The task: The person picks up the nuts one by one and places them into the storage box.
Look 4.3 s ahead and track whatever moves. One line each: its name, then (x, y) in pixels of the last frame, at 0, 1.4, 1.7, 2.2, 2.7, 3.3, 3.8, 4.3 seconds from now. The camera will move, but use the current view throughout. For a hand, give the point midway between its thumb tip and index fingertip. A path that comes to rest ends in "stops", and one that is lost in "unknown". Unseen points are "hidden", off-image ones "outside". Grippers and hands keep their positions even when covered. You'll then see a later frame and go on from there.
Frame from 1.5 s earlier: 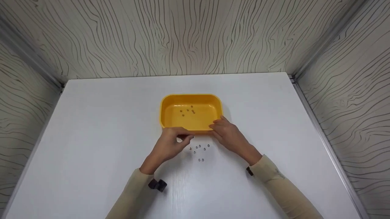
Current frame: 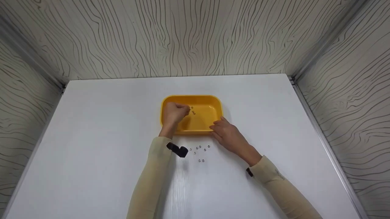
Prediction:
left hand: (193, 114) (200, 138) (200, 153) (195, 153) (192, 154) (192, 154) (192, 155) (201, 157)

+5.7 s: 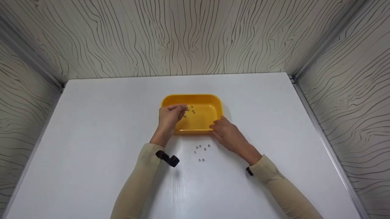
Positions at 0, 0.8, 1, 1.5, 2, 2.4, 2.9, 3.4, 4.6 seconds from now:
small metal nut: (186, 108) (181, 110) (179, 110) (176, 111) stops
left hand: (190, 111) (184, 112) (184, 111) (173, 114) (168, 120) (179, 130) (177, 137) stops
right hand: (213, 135) (213, 135) (213, 135) (213, 135) (213, 139) (212, 153) (208, 168) (209, 167) (210, 165)

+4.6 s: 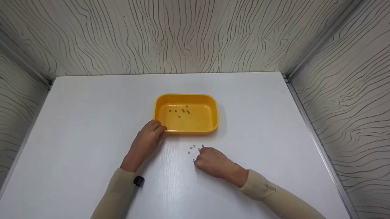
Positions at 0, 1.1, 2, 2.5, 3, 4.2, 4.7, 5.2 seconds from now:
small metal nut: hidden hidden (195, 153) (199, 139) (201, 123) (197, 108) (195, 117) (195, 117)
right hand: (204, 165) (205, 167) (202, 161) (205, 146) (207, 128) (202, 113) (205, 113) (210, 128)

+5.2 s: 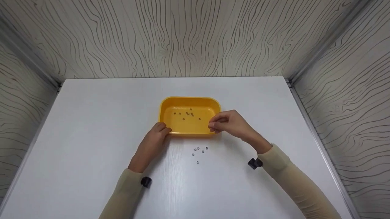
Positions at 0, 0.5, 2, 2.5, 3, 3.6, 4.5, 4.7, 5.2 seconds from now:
small metal nut: (207, 148) hidden hidden hidden (207, 141) (209, 128) (206, 107) (206, 110) (208, 111)
right hand: (214, 130) (208, 153) (212, 156) (212, 156) (212, 147) (215, 131) (213, 108) (211, 111) (213, 113)

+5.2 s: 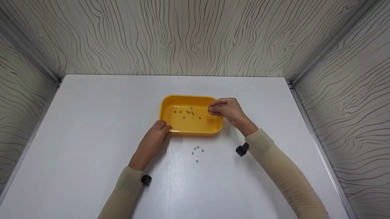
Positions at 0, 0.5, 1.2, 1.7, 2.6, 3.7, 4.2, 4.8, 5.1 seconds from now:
small metal nut: (209, 110) (210, 122) stops
small metal nut: (203, 150) (203, 150) (203, 150) hidden hidden hidden (200, 139) (206, 115) (209, 107)
right hand: (214, 112) (216, 114) (210, 142) (206, 159) (210, 160) (207, 155) (206, 145) (212, 119) (216, 110)

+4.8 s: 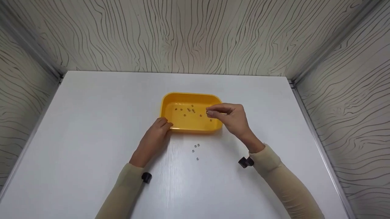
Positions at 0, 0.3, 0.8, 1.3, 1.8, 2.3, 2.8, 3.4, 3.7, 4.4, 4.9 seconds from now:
small metal nut: (207, 113) (210, 105) (207, 110) (209, 110) (208, 115) stops
right hand: (213, 117) (217, 108) (213, 111) (215, 112) (218, 113) (207, 135) (203, 164) (205, 167) (206, 167) (206, 167) (204, 164)

